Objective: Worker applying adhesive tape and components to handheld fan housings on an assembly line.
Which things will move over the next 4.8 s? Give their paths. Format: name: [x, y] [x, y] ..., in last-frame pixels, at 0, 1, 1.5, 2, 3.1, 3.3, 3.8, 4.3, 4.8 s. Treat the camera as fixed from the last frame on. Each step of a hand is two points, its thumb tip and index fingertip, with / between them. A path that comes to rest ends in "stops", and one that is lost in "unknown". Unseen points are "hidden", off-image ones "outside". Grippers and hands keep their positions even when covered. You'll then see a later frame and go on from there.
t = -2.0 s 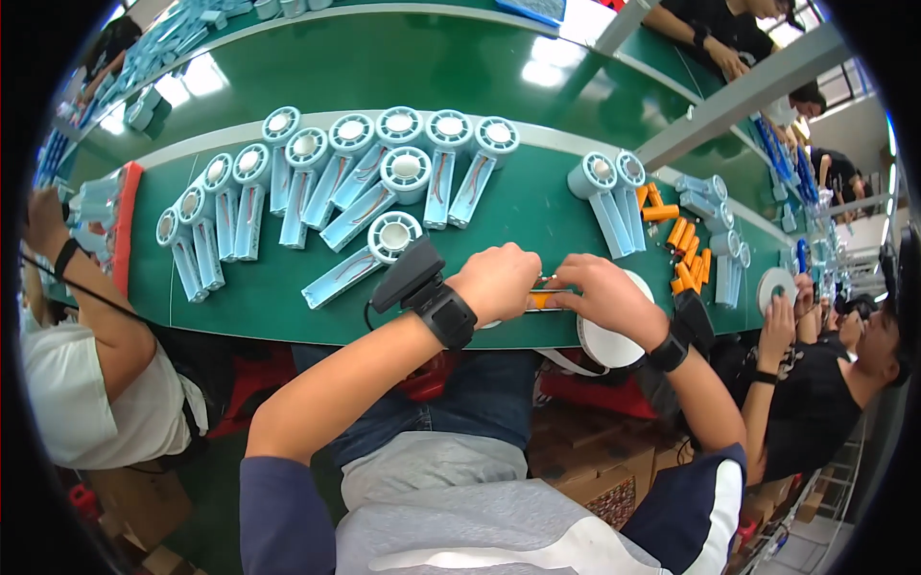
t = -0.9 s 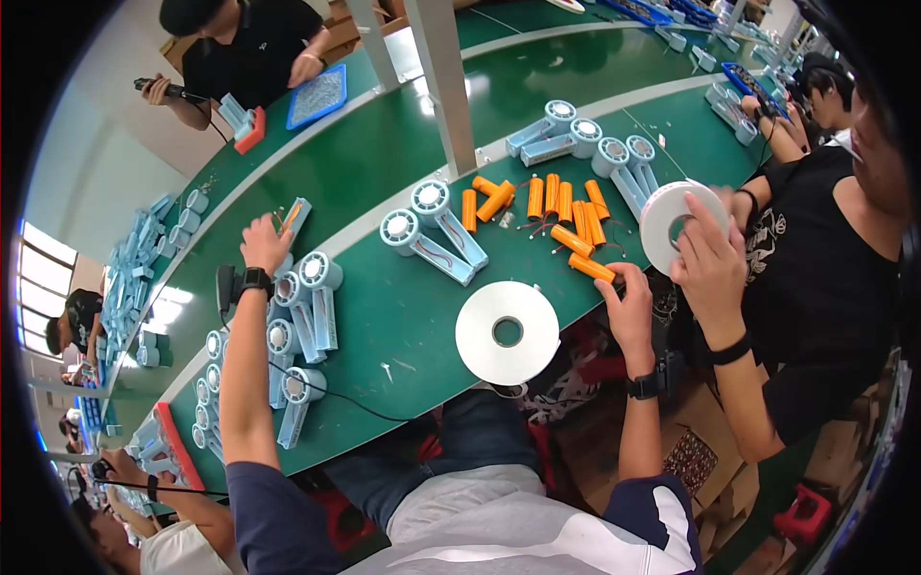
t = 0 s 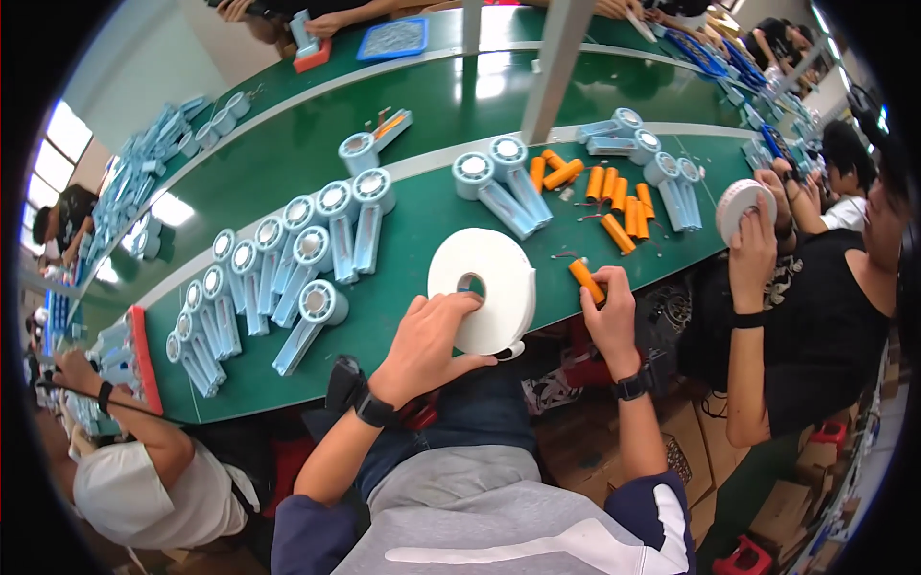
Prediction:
white tape roll: [481, 290] [421, 340] [479, 429] [521, 293] stops
light blue fan housing: [489, 191] [489, 191] [489, 191] [489, 191] [391, 347] [384, 346] [373, 348] [369, 349] [353, 136]
orange battery with wires: [586, 280] [452, 352] [585, 228] [617, 290] [417, 330] [403, 341] [389, 343] [372, 345] [365, 128]
left hand: [486, 364]/[479, 311] [444, 391]/[429, 347] [477, 460]/[477, 421] [523, 274]/[508, 255] [411, 351]/[391, 350] [413, 344]/[394, 344] [405, 343]/[393, 332] [394, 360]/[392, 328] [364, 153]/[347, 134]
right hand: [590, 284]/[600, 272] [490, 322]/[486, 302] [625, 210]/[624, 213] [641, 267]/[641, 260] [467, 321]/[477, 294] [457, 336]/[451, 317] [445, 345]/[417, 333] [461, 336]/[433, 323] [616, 241]/[620, 223]

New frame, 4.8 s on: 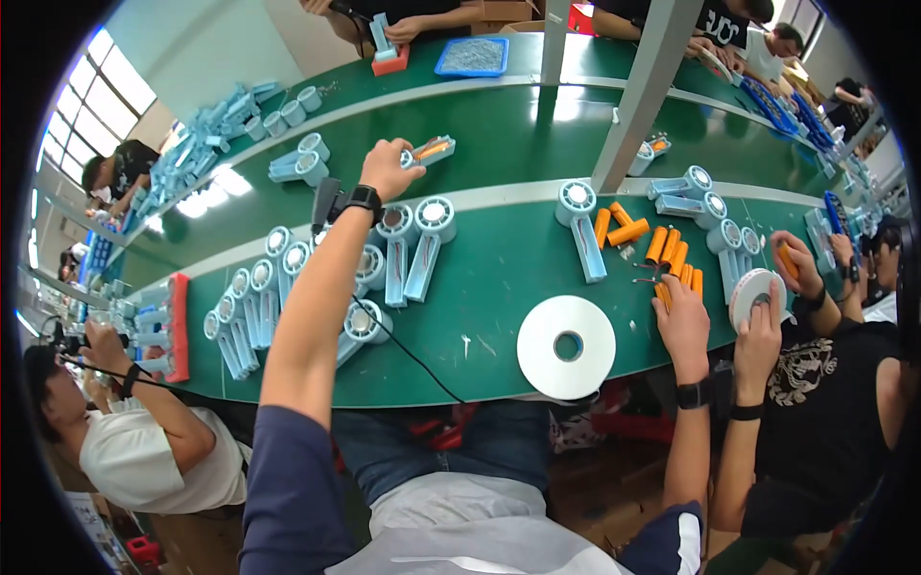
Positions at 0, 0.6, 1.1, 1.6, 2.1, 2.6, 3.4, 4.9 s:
white tape roll: [566, 346] [564, 342] [495, 305] [396, 352] [456, 361] [444, 364] [582, 323] [582, 323]
light blue fan housing: [417, 155] [436, 159] stops
light blue fan housing: [427, 244] [427, 244] [427, 244] [427, 244] [427, 244] [427, 244] [427, 244] [481, 334]
orange battery with wires: [430, 149] [457, 144] [457, 144] [457, 144] [457, 144] [457, 144] [457, 144] hidden
orange battery with wires: [663, 295] [608, 423] [528, 485] [574, 366] [542, 382] [523, 360] [646, 402] hidden
left hand: [426, 172]/[412, 149] [539, 395]/[576, 357] [490, 371]/[506, 309] [435, 388]/[378, 334] [478, 420]/[466, 363] [483, 420]/[479, 377] [414, 266]/[427, 256] [469, 348]/[461, 341]
right hand: [665, 297]/[672, 280] [607, 408]/[604, 389] [521, 481]/[511, 457] [579, 355]/[588, 335] [534, 351]/[534, 346] [543, 325]/[548, 326] [671, 383]/[667, 377] [635, 371]/[638, 360]

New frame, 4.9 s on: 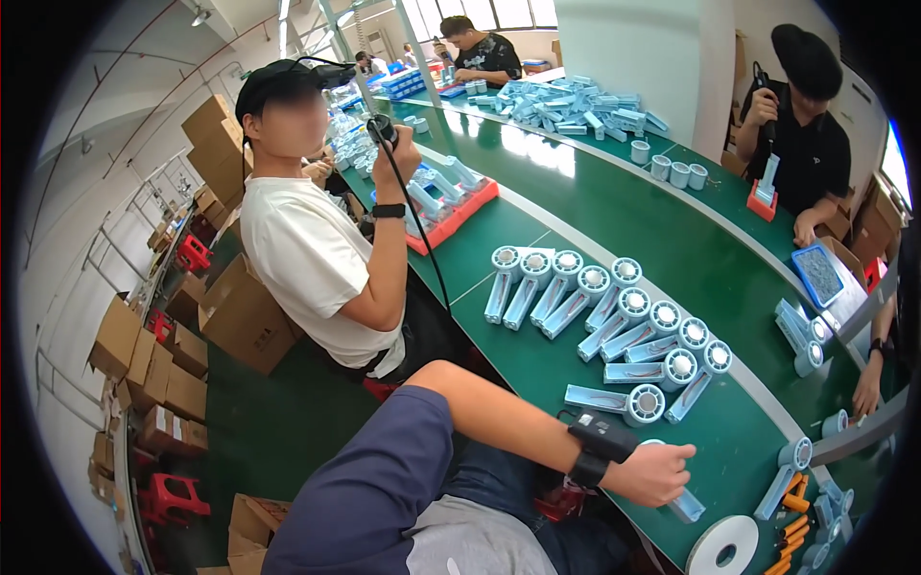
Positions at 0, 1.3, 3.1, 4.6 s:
light blue fan housing: [678, 494] [660, 469] [652, 461] [771, 336]
orange battery with wires: hidden [673, 474] [654, 453] [781, 340]
left hand: [662, 494]/[664, 485] [659, 477]/[659, 472] [657, 476]/[659, 466] [743, 325]/[745, 318]
right hand: outside [686, 509]/[697, 488] [660, 502]/[662, 485] [785, 541]/[794, 535]

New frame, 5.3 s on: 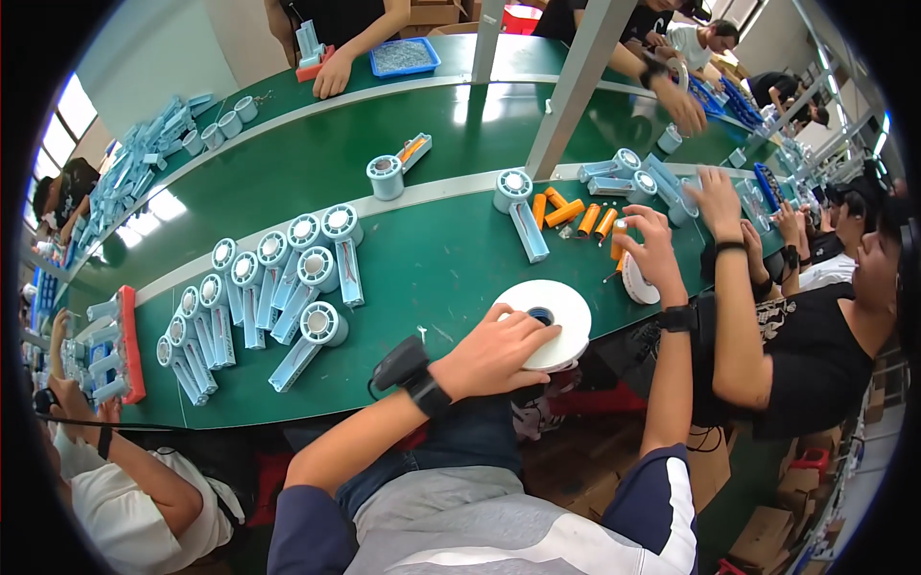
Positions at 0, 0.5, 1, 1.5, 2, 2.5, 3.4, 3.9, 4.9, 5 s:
white tape roll: [543, 322] [469, 348] [470, 352] [441, 335] [289, 268] [380, 347] [394, 373] [396, 369] stops
orange battery with wires: [619, 241] [564, 335] [496, 416] [494, 416] [484, 429] [521, 329] [457, 344] [461, 357] [512, 369] [512, 367]
left hand: [539, 379]/[558, 327] [482, 408]/[461, 331] [478, 420]/[460, 334] [437, 392]/[423, 315] [353, 314]/[267, 257] [423, 401]/[363, 333] [428, 427]/[421, 382] [416, 425]/[427, 380] [420, 419]/[404, 361] [425, 419]/[410, 360]
right hand: [622, 237]/[623, 223] [562, 320]/[556, 296] [482, 391]/[475, 368] [487, 406]/[468, 388] [477, 423]/[466, 403] [516, 324]/[522, 304] [461, 310]/[456, 306] [456, 332]/[451, 324] [515, 344]/[489, 335] [516, 347]/[490, 335]

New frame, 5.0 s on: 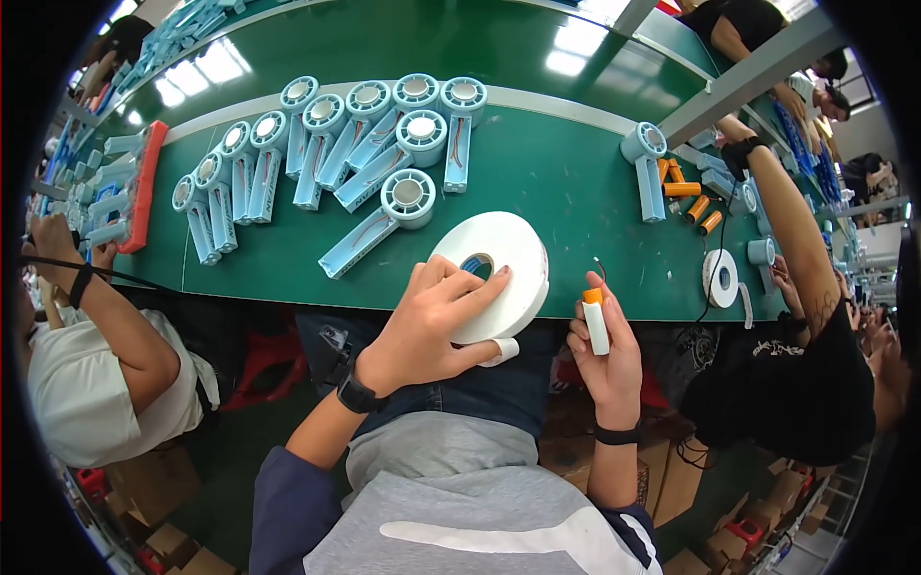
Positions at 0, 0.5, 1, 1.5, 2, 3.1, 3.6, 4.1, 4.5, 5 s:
white tape roll: [489, 276] [493, 290] [489, 297] [488, 305] [561, 262] stops
light blue fan housing: [380, 221] [380, 221] [380, 221] [380, 221] [380, 221] [448, 258] [479, 259] [457, 259] [465, 264] [470, 259]
orange battery with wires: [594, 321] [567, 323] [550, 313] [558, 308] [661, 263] [518, 301] [539, 282] [514, 248] [509, 259] hidden
left hand: [493, 348]/[508, 276] [497, 357]/[513, 287] [494, 360]/[510, 301] [511, 365]/[519, 308] [569, 324]/[590, 281] [426, 253]/[434, 232] [446, 268]/[439, 260] [441, 275]/[430, 260] [444, 263]/[432, 258] [447, 247]/[440, 242]
right hand: [608, 301]/[582, 279] [557, 321]/[564, 289] [547, 313]/[555, 293] [566, 308]/[567, 296] [679, 254]/[685, 231] [527, 292]/[535, 256] [554, 279]/[567, 240] [522, 251]/[537, 222] [517, 266]/[527, 245] [493, 276]/[467, 261]

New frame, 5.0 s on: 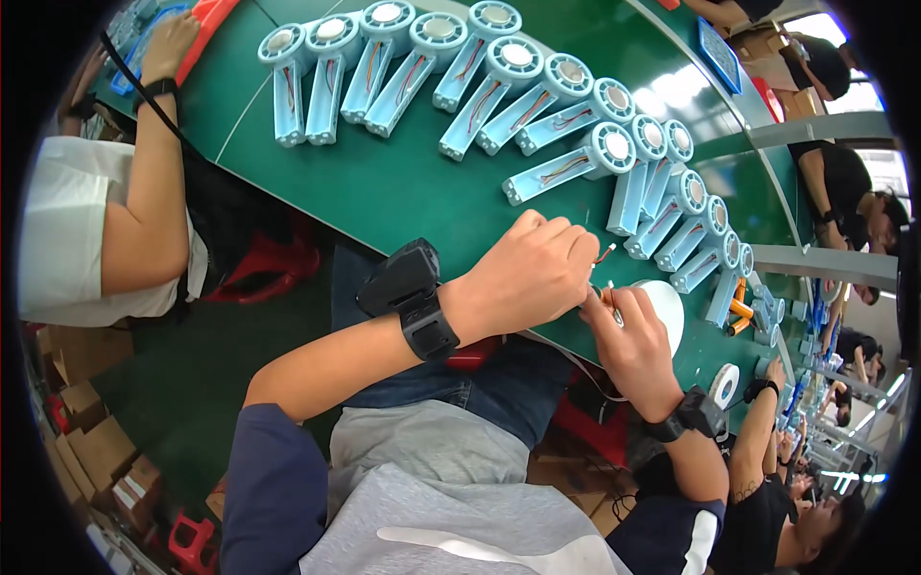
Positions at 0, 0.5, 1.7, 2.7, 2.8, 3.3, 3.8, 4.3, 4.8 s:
light blue fan housing: [590, 292] hidden hidden [556, 294] [561, 298] [562, 295] [561, 292] [568, 287] [577, 17]
orange battery with wires: hidden hidden hidden [566, 305] [566, 309] [572, 302] [566, 299] [578, 296] [591, 18]
left hand: [574, 269]/[575, 263] [574, 266]/[574, 260] [571, 275]/[574, 264] [524, 304]/[560, 284] [535, 300]/[563, 284] [527, 294]/[561, 280] [525, 295]/[559, 282] [544, 278]/[577, 264] [570, 28]/[555, 3]
right hand: [596, 315]/[588, 293] [586, 302]/[592, 290] [589, 303]/[577, 297] [562, 307]/[575, 295] [565, 310]/[576, 297] [585, 316]/[588, 298] [553, 305]/[558, 287] [587, 293]/[596, 282] [674, 351]/[696, 344]

